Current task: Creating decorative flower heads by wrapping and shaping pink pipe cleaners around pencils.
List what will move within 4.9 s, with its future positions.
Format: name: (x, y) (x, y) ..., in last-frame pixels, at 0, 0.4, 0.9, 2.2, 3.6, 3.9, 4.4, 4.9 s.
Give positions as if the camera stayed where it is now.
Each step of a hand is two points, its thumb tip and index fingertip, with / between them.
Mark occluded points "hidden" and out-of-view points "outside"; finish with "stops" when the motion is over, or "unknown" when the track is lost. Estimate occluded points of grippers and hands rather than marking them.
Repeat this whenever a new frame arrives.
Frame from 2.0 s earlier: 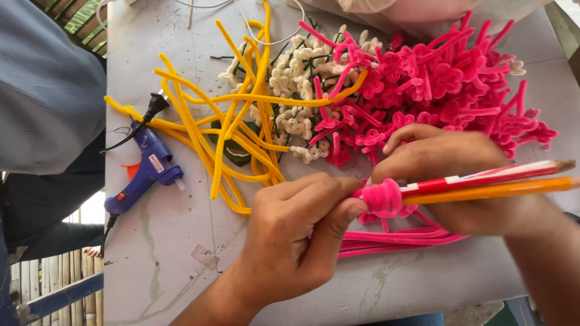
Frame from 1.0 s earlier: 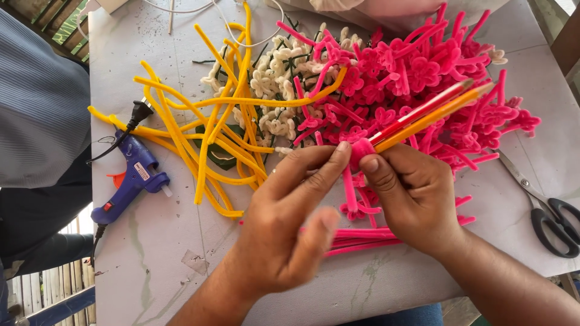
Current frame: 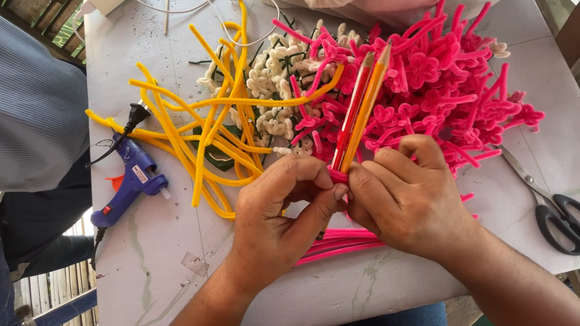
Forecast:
pair of red and orange pencils: (351, 138) (338, 143) (345, 183) (389, 162) (303, 165) stops
pink pipe cleaner coiled into a flower: (339, 176) (343, 179) (349, 178) (342, 171) (376, 166) (360, 174) (360, 163) (358, 191)
left hand: (342, 190)/(331, 185) (341, 187)/(333, 182) (336, 221)/(364, 221) (313, 181)/(315, 175) (309, 192)/(308, 151) (336, 186)/(338, 185) (306, 182)/(302, 149) (340, 220)/(358, 207)
right hand: (346, 181)/(356, 180) (347, 179)/(355, 171) (360, 173)/(367, 175) (387, 183)/(343, 158) (383, 154)/(373, 150) (372, 176)/(355, 164) (378, 154)/(363, 165) (363, 182)/(358, 199)

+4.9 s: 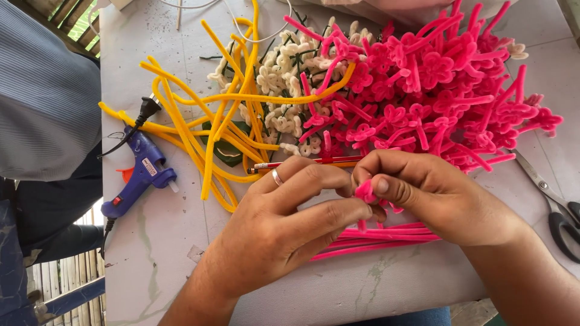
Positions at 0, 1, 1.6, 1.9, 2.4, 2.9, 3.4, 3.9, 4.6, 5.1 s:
pink pipe cleaner coiled into a flower: (366, 191) (347, 184) (351, 182) (354, 209) (357, 240) (358, 237) (357, 255) (365, 233) (372, 191) (392, 129)
left hand: (347, 220)/(366, 208) (329, 186)/(332, 186) (341, 195)/(342, 184) (349, 209)/(347, 196) (343, 233)/(341, 244) (345, 226)/(327, 238) (352, 247)/(322, 254) (350, 236)/(322, 250) (364, 197)/(358, 193) (396, 134)/(362, 160)
right hand: (371, 182)/(366, 200) (357, 192)/(354, 179) (365, 190)/(358, 180) (370, 211)/(360, 199) (380, 249)/(374, 234) (360, 242)/(354, 228) (366, 256)/(381, 257) (369, 241)/(370, 235) (376, 192)/(404, 214) (427, 103)/(403, 112)

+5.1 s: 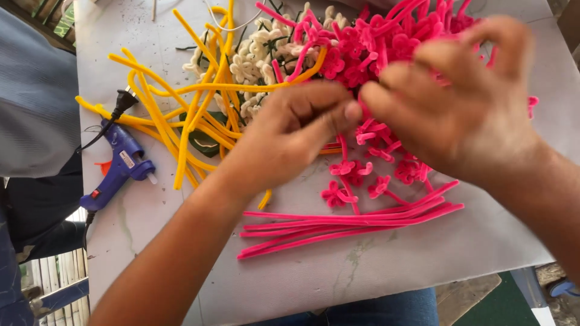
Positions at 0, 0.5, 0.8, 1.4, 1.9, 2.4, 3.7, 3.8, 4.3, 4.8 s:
pink pipe cleaner coiled into a flower: (362, 109) (373, 115) (365, 118) (382, 138) (363, 129) (372, 115) (401, 128) (402, 129) (413, 111) (448, 117)
left hand: (362, 112)/(332, 141) (362, 114)/(344, 144) (350, 90)/(327, 156) (370, 146)/(361, 159) (357, 139)/(374, 115) (357, 123)/(371, 104) (392, 144)/(401, 121) (400, 145)/(402, 123) (408, 123)/(406, 96) (434, 139)/(439, 99)
right hand: (397, 82)/(376, 93) (379, 82)/(392, 97) (393, 105)/(371, 108) (396, 133)/(383, 127) (376, 131)/(380, 119) (387, 123)/(400, 102) (401, 141)/(427, 124) (402, 139)/(430, 125) (406, 131)/(422, 120) (435, 135)/(458, 129)

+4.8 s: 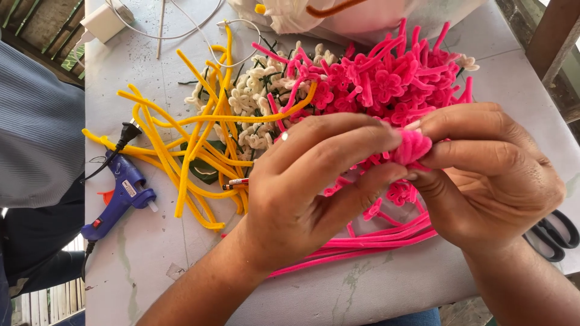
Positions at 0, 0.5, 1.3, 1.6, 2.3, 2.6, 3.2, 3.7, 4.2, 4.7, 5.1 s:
pink pipe cleaner coiled into a flower: (411, 147) (427, 146) (418, 150) (418, 150) (400, 153) (380, 144) (362, 144) (365, 145) (361, 178) (366, 155) (372, 157)
left hand: (395, 168)/(394, 135) (404, 193)/(405, 166) (384, 161)/(407, 115) (395, 167)/(395, 143) (372, 158)/(384, 151) (369, 155)/(367, 148) (351, 154)/(351, 154) (355, 154)/(354, 151) (353, 198)/(356, 190) (369, 168)/(367, 111) (370, 169)/(356, 168)
right hand: (404, 161)/(424, 156) (426, 159)/(445, 152) (429, 168)/(451, 158) (427, 168)/(447, 158) (388, 154)/(389, 151) (383, 153)/(380, 143) (342, 165)/(363, 163) (362, 169)/(375, 150) (365, 181)/(370, 179) (377, 164)/(372, 156) (373, 162)/(359, 165)

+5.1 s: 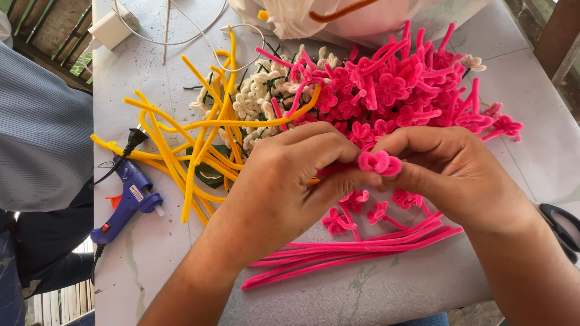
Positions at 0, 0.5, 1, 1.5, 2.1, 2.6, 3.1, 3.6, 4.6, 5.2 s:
pink pipe cleaner coiled into a flower: (379, 163) (376, 165) (371, 158) (380, 165) (382, 137) (392, 162) (382, 144) (391, 155) (386, 149) (381, 153)
left hand: (377, 176)/(363, 175) (367, 172)/(348, 175) (344, 169)/(333, 189) (370, 172)/(350, 179) (375, 152)/(381, 147) (379, 172)/(367, 170) (367, 151)/(360, 158) (372, 163)/(373, 155) (364, 154)/(343, 173) (377, 174)/(368, 180)
right hand: (380, 167)/(365, 170) (373, 165)/(369, 172) (369, 161)/(385, 136) (379, 166)/(382, 161) (407, 146)/(388, 140) (394, 169)/(372, 166) (380, 162)/(398, 136) (390, 150)/(392, 150) (385, 161)/(402, 139) (391, 166)/(395, 172)

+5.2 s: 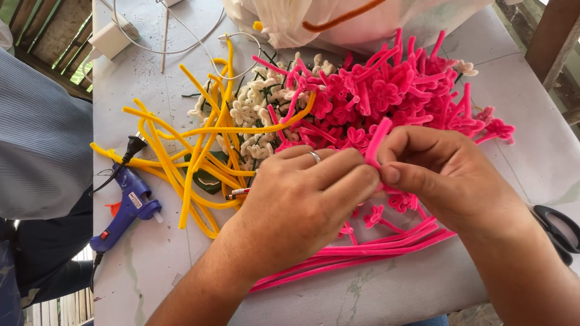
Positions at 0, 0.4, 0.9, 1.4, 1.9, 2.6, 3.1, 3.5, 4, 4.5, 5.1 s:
pink pipe cleaner coiled into a flower: (374, 158) (382, 165) (374, 166) (371, 158) (365, 156) (355, 161) (332, 166) (324, 163) (342, 160) (353, 164) (346, 164)
left hand: (370, 179)/(362, 186) (364, 167)/(357, 177) (360, 173)/(354, 162) (372, 167)/(353, 179) (359, 162)/(347, 163) (355, 169)/(352, 159) (332, 173)/(329, 167) (324, 170)/(312, 143) (341, 179)/(331, 157) (344, 171)/(347, 172) (342, 178)/(336, 169)
right hand: (385, 171)/(389, 176) (380, 176)/(392, 174) (395, 169)/(379, 165) (381, 172)/(391, 182) (388, 168)/(386, 158) (362, 155)/(353, 123) (350, 166)/(348, 166) (342, 178)/(342, 166) (357, 169)/(355, 162) (367, 159)/(366, 154) (363, 171)/(367, 161)

